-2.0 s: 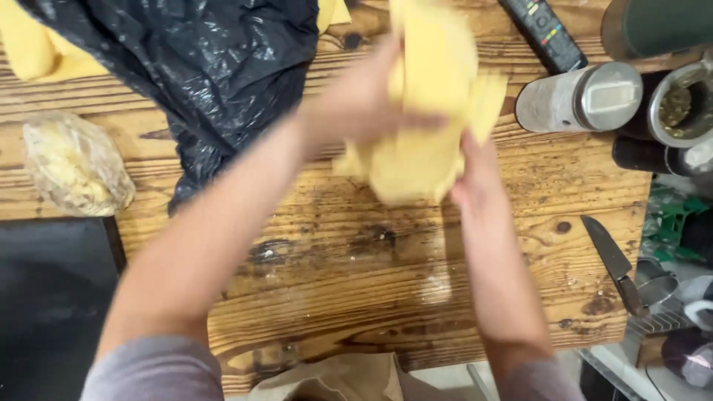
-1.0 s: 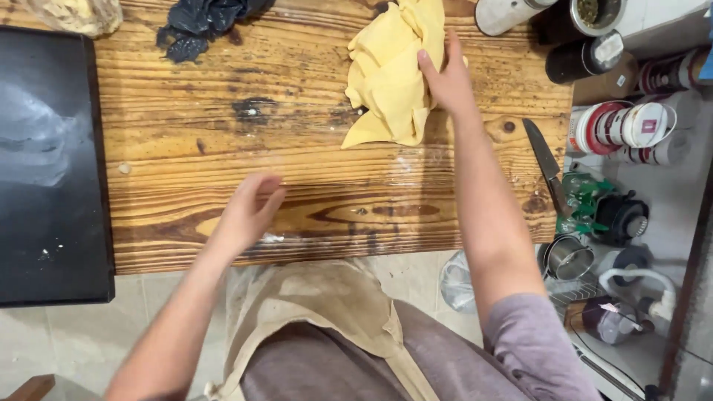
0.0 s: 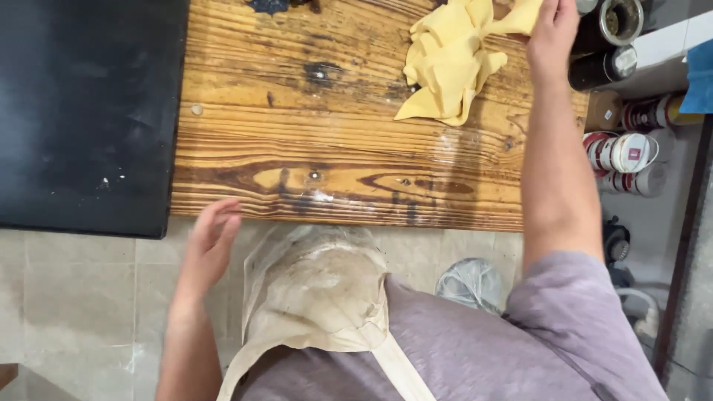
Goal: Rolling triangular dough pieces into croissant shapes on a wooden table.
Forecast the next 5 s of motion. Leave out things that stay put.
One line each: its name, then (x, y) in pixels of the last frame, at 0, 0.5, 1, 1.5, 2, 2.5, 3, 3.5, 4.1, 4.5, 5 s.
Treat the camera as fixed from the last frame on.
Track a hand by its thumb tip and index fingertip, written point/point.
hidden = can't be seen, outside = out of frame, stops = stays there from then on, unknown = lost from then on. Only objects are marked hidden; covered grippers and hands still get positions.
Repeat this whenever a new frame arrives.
yellow croissant dough piece: (518, 18) (367, 177) (315, 212) (333, 187) (360, 177) (310, 142) (312, 149) (296, 138) (313, 157) (292, 140) (286, 158)
left hand: (238, 219)/(240, 203) (358, 195)/(367, 179) (325, 219)/(328, 213) (273, 231)/(284, 222) (260, 170)/(268, 167) (335, 198)/(329, 179) (334, 184)/(331, 185) (303, 163)/(274, 143) (298, 145)/(284, 115) (287, 128)/(276, 95) (271, 115)/(260, 86)
right hand: outside/(545, 15) (376, 125)/(363, 142) (317, 192)/(309, 176) (366, 145)/(365, 135) (421, 157)/(425, 148) (343, 182)/(338, 171) (347, 181)/(348, 170) (324, 158)/(315, 116) (333, 196)/(320, 169) (316, 159)/(297, 142) (273, 143)/(272, 100)

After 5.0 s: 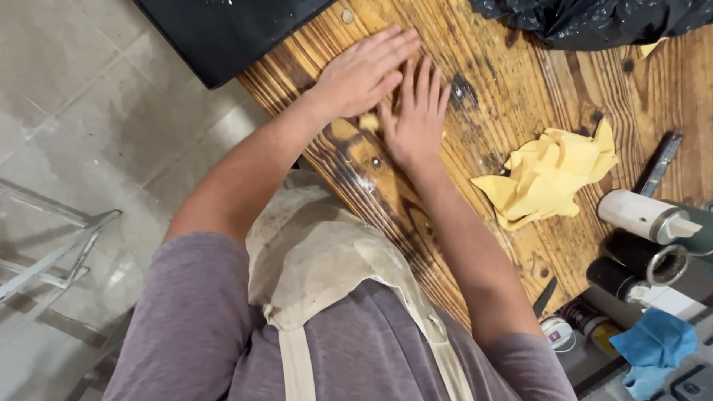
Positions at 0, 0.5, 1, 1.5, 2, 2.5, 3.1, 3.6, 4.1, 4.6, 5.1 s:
yellow croissant dough piece: (379, 119) (405, 136) (404, 97) (387, 92) (407, 58) (423, 54) (487, 27) stops
yellow croissant dough piece: hidden hidden hidden hidden hidden hidden hidden (542, 198) (591, 221) (471, 204) (480, 201)
left hand: (405, 75)/(420, 42) (399, 104)/(418, 78) (399, 86)/(417, 66) (386, 49)/(404, 17) (377, 69)/(380, 47) (378, 32)/(386, 22) (411, 137)/(420, 123) (516, 203)/(530, 173) (588, 207)/(595, 215) (464, 211)/(465, 202) (414, 200)/(420, 199)
right hand: (381, 98)/(414, 62) (394, 158)/(395, 140) (393, 115)/(406, 78) (374, 56)/(399, 17) (424, 82)/(432, 55) (448, 83)/(456, 71) (609, 190)/(624, 176) (531, 206)/(563, 199) (591, 235)/(600, 214) (502, 186)/(492, 184) (557, 193)/(540, 186)

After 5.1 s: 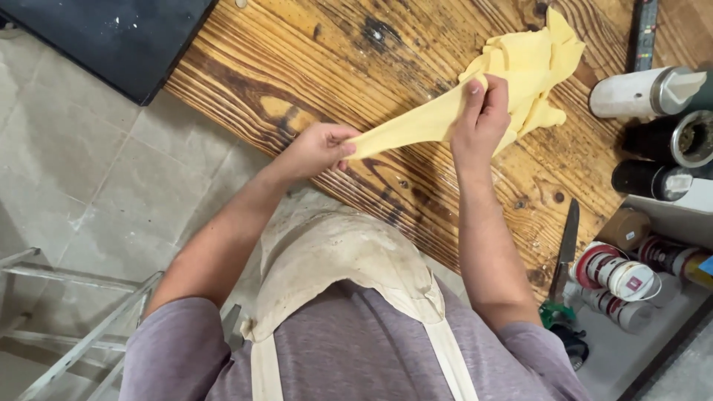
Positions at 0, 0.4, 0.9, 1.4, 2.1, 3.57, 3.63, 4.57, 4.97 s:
yellow croissant dough piece: (418, 125) (425, 139) (340, 100) (331, 114) (322, 87) (309, 91) (301, 81) (274, 21) (281, 24)
left hand: (357, 148)/(367, 147) (332, 156)/(338, 162) (324, 139)/(333, 125) (328, 168)/(324, 162) (325, 97)/(296, 66) (285, 57)/(284, 23) (272, 47)/(269, 16) (208, 39)/(212, 16) (262, 57)/(257, 37)
right hand: (478, 82)/(471, 87) (495, 103)/(489, 105) (377, 159)/(383, 136) (350, 156)/(350, 149) (327, 96)/(339, 57) (282, 75)/(294, 29) (282, 63)/(295, 16) outside (284, 36)/(286, 13)

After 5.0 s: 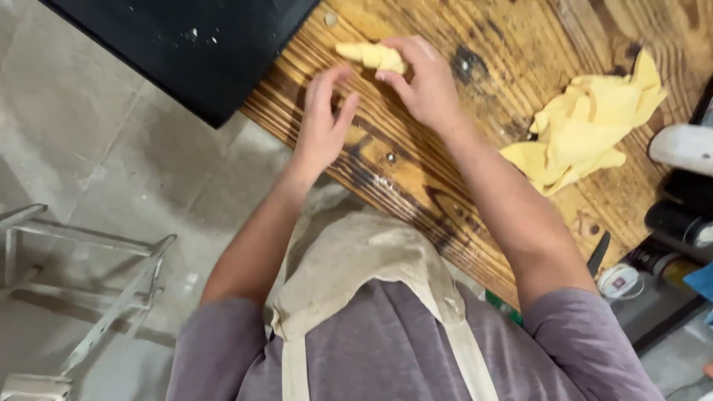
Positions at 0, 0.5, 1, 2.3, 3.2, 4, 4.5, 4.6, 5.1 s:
yellow croissant dough piece: (377, 57) (402, 108) (401, 118) (505, 30) stops
yellow croissant dough piece: hidden hidden hidden hidden (510, 159) (441, 173) (432, 190) (437, 179) (456, 174)
left hand: (354, 94)/(351, 70) (412, 116)/(405, 85) (420, 136)/(393, 94) (290, 151)/(301, 149) (460, 202)/(450, 130) (436, 185)/(421, 137) (426, 202)/(426, 190) (418, 195)/(419, 182) (396, 189)/(400, 188)
right hand: (378, 70)/(383, 44) (426, 104)/(416, 91) (429, 126)/(427, 111) unknown

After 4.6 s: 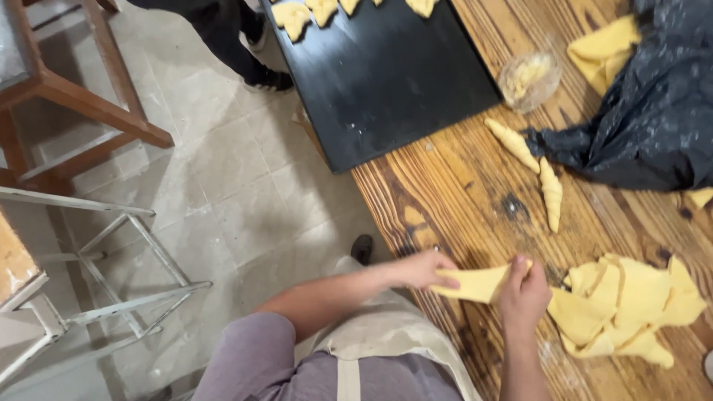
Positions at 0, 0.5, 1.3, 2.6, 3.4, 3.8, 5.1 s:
yellow croissant dough piece: (477, 284) (494, 277) (459, 221) (454, 211) (445, 206) (454, 229) (459, 155)
left hand: (457, 288)/(460, 283) (440, 270)/(443, 271) (456, 284)/(465, 256) (456, 224)/(448, 194) (442, 191)/(452, 170) (446, 217)/(464, 193) (411, 167)/(422, 161)
right hand: (519, 259)/(513, 269) (556, 258)/(547, 259) (473, 267)/(479, 251) (454, 221)/(479, 201) (433, 205)/(458, 182) (444, 255)/(445, 235) unknown

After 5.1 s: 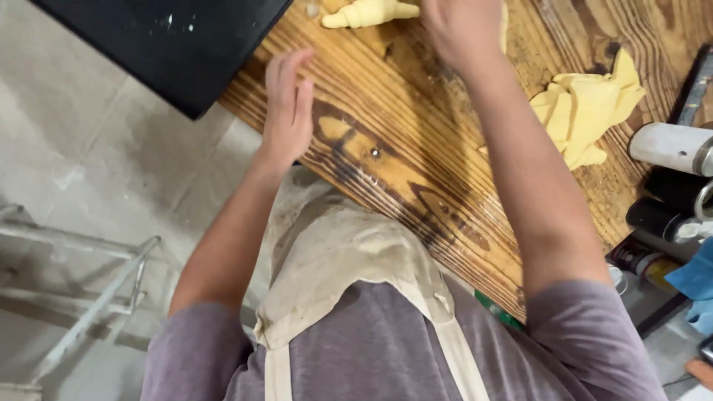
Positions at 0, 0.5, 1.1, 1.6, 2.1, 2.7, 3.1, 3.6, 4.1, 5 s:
yellow croissant dough piece: hidden hidden hidden (607, 120) (591, 158) (455, 182) (425, 172) (456, 175) (430, 159) (415, 153)
left hand: (304, 81)/(315, 56) (410, 142)/(416, 126) (437, 168)/(439, 156) (455, 171)/(456, 159) (488, 176)/(497, 152) (454, 188)/(458, 172) (392, 192)/(396, 184) (360, 189)/(362, 175) (399, 138)/(417, 127) (398, 191)/(393, 184)

